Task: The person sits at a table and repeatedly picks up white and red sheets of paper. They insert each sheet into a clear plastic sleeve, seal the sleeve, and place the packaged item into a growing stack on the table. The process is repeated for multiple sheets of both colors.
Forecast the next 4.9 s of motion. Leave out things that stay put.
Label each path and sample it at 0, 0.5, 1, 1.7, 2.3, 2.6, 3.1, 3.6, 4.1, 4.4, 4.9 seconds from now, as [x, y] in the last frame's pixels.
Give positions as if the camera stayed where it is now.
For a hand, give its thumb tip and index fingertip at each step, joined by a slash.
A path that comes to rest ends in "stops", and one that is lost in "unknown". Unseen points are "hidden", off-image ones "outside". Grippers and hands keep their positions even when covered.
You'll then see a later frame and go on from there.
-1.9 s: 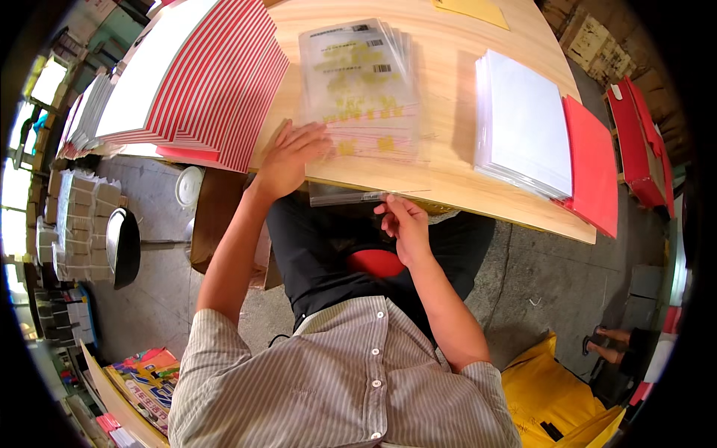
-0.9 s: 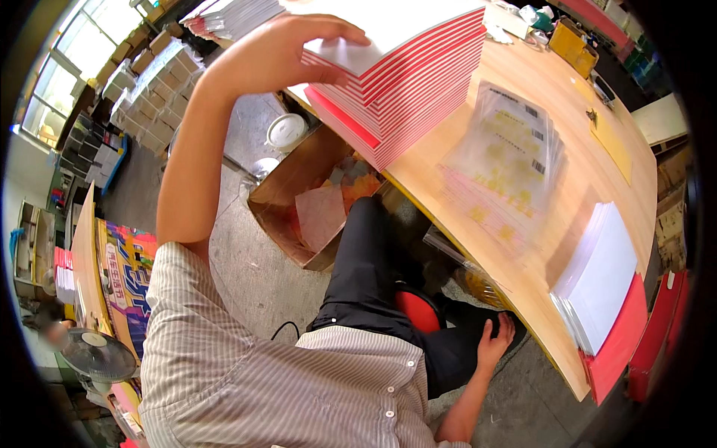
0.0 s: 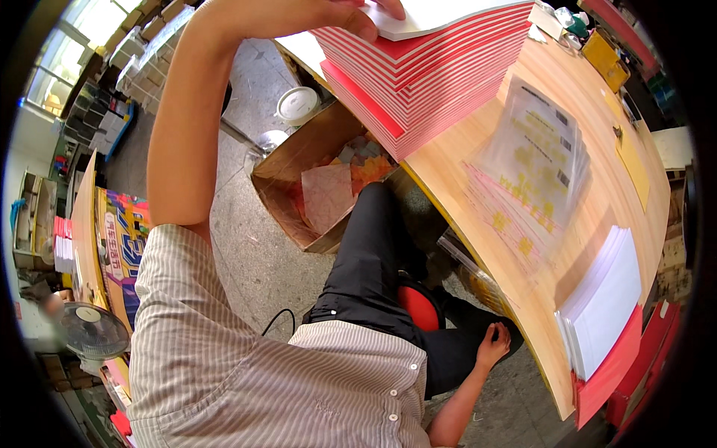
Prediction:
bundle of white paper sheets: [435, 10] [431, 6] [432, 7] [431, 5] [432, 4] [432, 5] [432, 5] [433, 4] outside outside outside
right hand: [493, 325]/[496, 325] [492, 326]/[497, 324] [491, 326]/[496, 324] [492, 326]/[496, 325] [492, 326]/[496, 325] [492, 326]/[496, 325] [492, 327]/[496, 325] [492, 326]/[496, 325] [425, 292]/[432, 275] [402, 139]/[441, 76] unknown

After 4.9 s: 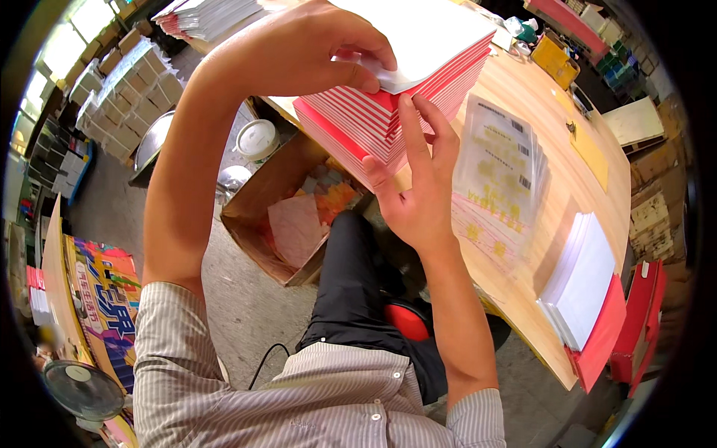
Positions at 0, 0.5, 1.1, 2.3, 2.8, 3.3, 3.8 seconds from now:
bundle of white paper sheets: [412, 31] [411, 31] [418, 31] [402, 17] [407, 11] stops
left hand: [368, 77]/[391, 61] [366, 81]/[386, 63] [372, 77]/[387, 63] [365, 73]/[383, 61] [373, 86]/[386, 62] [343, 68]/[377, 48] [326, 52]/[350, 31]

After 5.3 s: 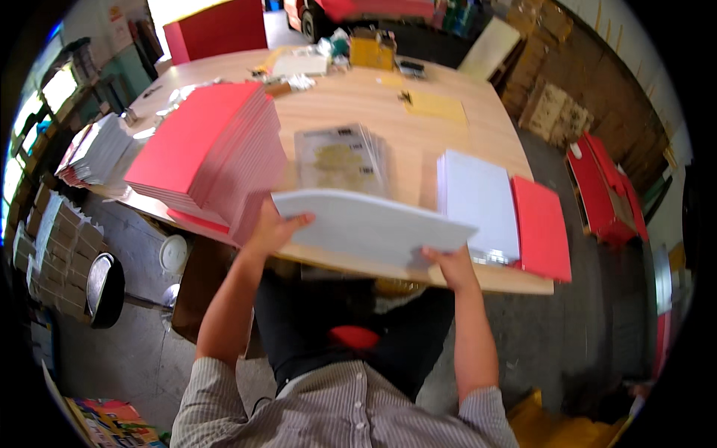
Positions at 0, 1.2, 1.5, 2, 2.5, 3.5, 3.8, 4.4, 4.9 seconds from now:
bundle of white paper sheets: [367, 226] [344, 224] [360, 272] [399, 331] [411, 326] [405, 329] [391, 334] [378, 335] [388, 330]
left hand: [309, 216]/[306, 204] [288, 219]/[286, 198] [299, 250]/[303, 224] [319, 279]/[319, 266] [333, 235]/[330, 212] [336, 264]/[342, 248] [333, 263]/[340, 247] [333, 255]/[336, 249] [344, 269]/[344, 267]
right hand: [419, 250]/[421, 234] [396, 255]/[398, 239] [409, 306]/[406, 293] [449, 359]/[454, 340] [456, 355]/[456, 342] [452, 359]/[453, 343] [441, 361]/[445, 344] [429, 361]/[433, 344] [434, 360]/[440, 345]

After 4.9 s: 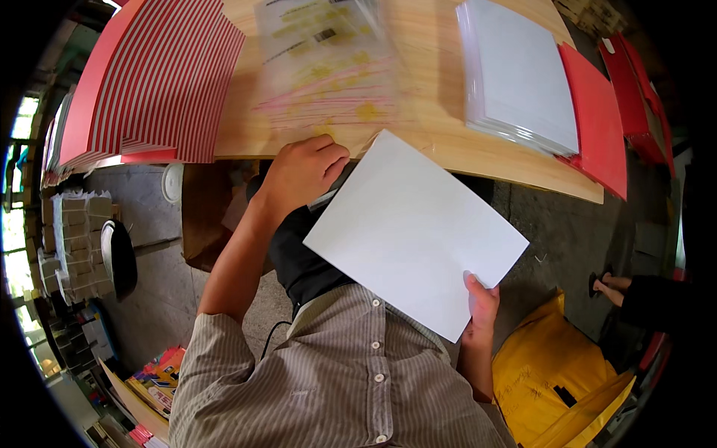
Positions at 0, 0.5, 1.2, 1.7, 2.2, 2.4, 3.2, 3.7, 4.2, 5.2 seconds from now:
bundle of white paper sheets: [411, 232] [433, 223] [438, 222] [435, 219] [434, 217] [433, 217] [428, 217] [429, 216] [423, 216] [417, 200]
clear plastic sleeve with yellow print: [342, 115] [351, 123] [354, 124] [352, 127] [353, 130] [350, 130] [341, 135] [342, 132] [353, 137] [397, 163]
left hand: [342, 160]/[342, 157] [355, 173]/[356, 168] [349, 179]/[353, 170] [337, 182]/[339, 174] [326, 205]/[340, 185] [325, 186]/[344, 176] [334, 189]/[344, 185] [328, 210]/[338, 194] [351, 190]/[353, 179] [399, 220]/[421, 221]
right hand: [468, 276]/[476, 253] [481, 276]/[485, 256] [473, 279]/[481, 262] [470, 277]/[476, 261] [474, 274]/[481, 257] [471, 276]/[481, 258] [473, 268]/[478, 248] [475, 266]/[474, 247] [468, 269]/[469, 248] [448, 255]/[451, 236]

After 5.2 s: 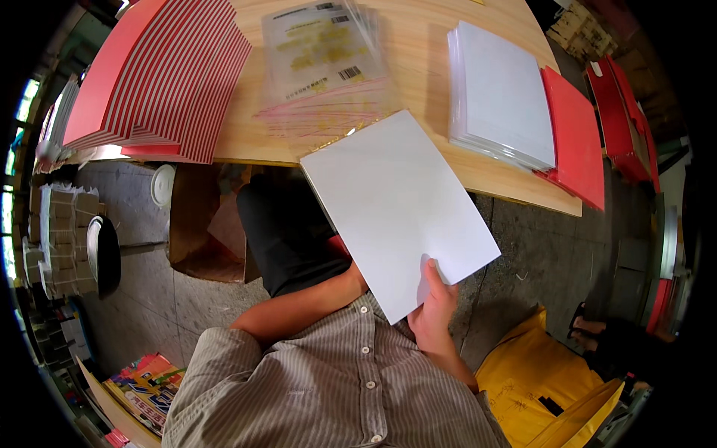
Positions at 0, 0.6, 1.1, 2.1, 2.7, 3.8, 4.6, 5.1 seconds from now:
bundle of white paper sheets: [401, 209] [385, 206] [378, 177] [375, 154] [374, 107] [366, 119] [365, 127] [368, 130]
clear plastic sleeve with yellow print: [383, 177] [378, 189] [376, 170] [376, 154] [374, 111] [366, 125] [364, 133] [367, 135]
left hand: [384, 231]/[404, 232] [376, 234]/[400, 236] [387, 238]/[394, 229] [385, 231]/[391, 222] [379, 205]/[388, 200] [339, 228]/[348, 226] [299, 205]/[303, 201] [290, 206]/[289, 201]
right hand: [430, 260]/[433, 244] [430, 272]/[424, 261] [412, 246]/[403, 237] [401, 215]/[394, 206] [390, 171]/[384, 163] [414, 203]/[418, 194] [426, 199]/[425, 194] [428, 202]/[430, 198]

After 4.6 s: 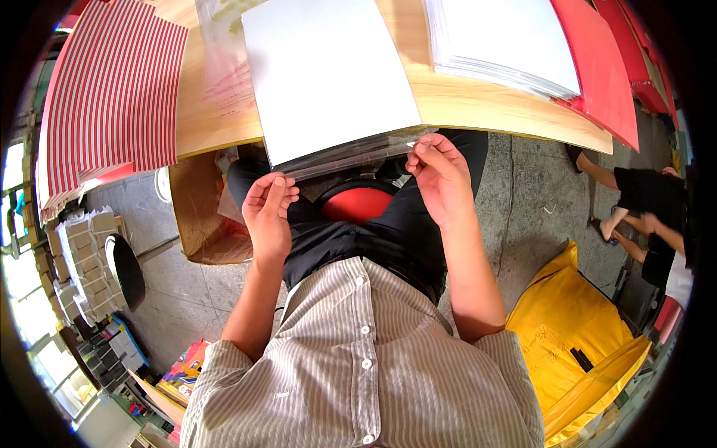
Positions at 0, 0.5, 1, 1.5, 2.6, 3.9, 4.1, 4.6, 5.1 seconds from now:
bundle of white paper sheets: [328, 74] [332, 77] [335, 73] [333, 72] [339, 57] [329, 64] [324, 64] stops
clear plastic sleeve with yellow print: [329, 81] [332, 83] [336, 81] [334, 79] [342, 64] [331, 70] [325, 68] [321, 64] [322, 63]
left hand: [275, 180]/[280, 174] [265, 185]/[262, 179] [411, 152]/[425, 137] [410, 152]/[418, 147] [230, 240]/[229, 241] [296, 181]/[286, 153] [295, 166]/[293, 157] [287, 158]/[283, 154] [286, 151]/[283, 147]
right hand: [422, 147]/[420, 140] [425, 149]/[427, 144] [425, 148]/[422, 141] [436, 140]/[423, 143] [454, 130]/[450, 137] [447, 130]/[441, 138] [442, 134]/[438, 140] [417, 126]/[418, 117] [416, 112]/[420, 109]

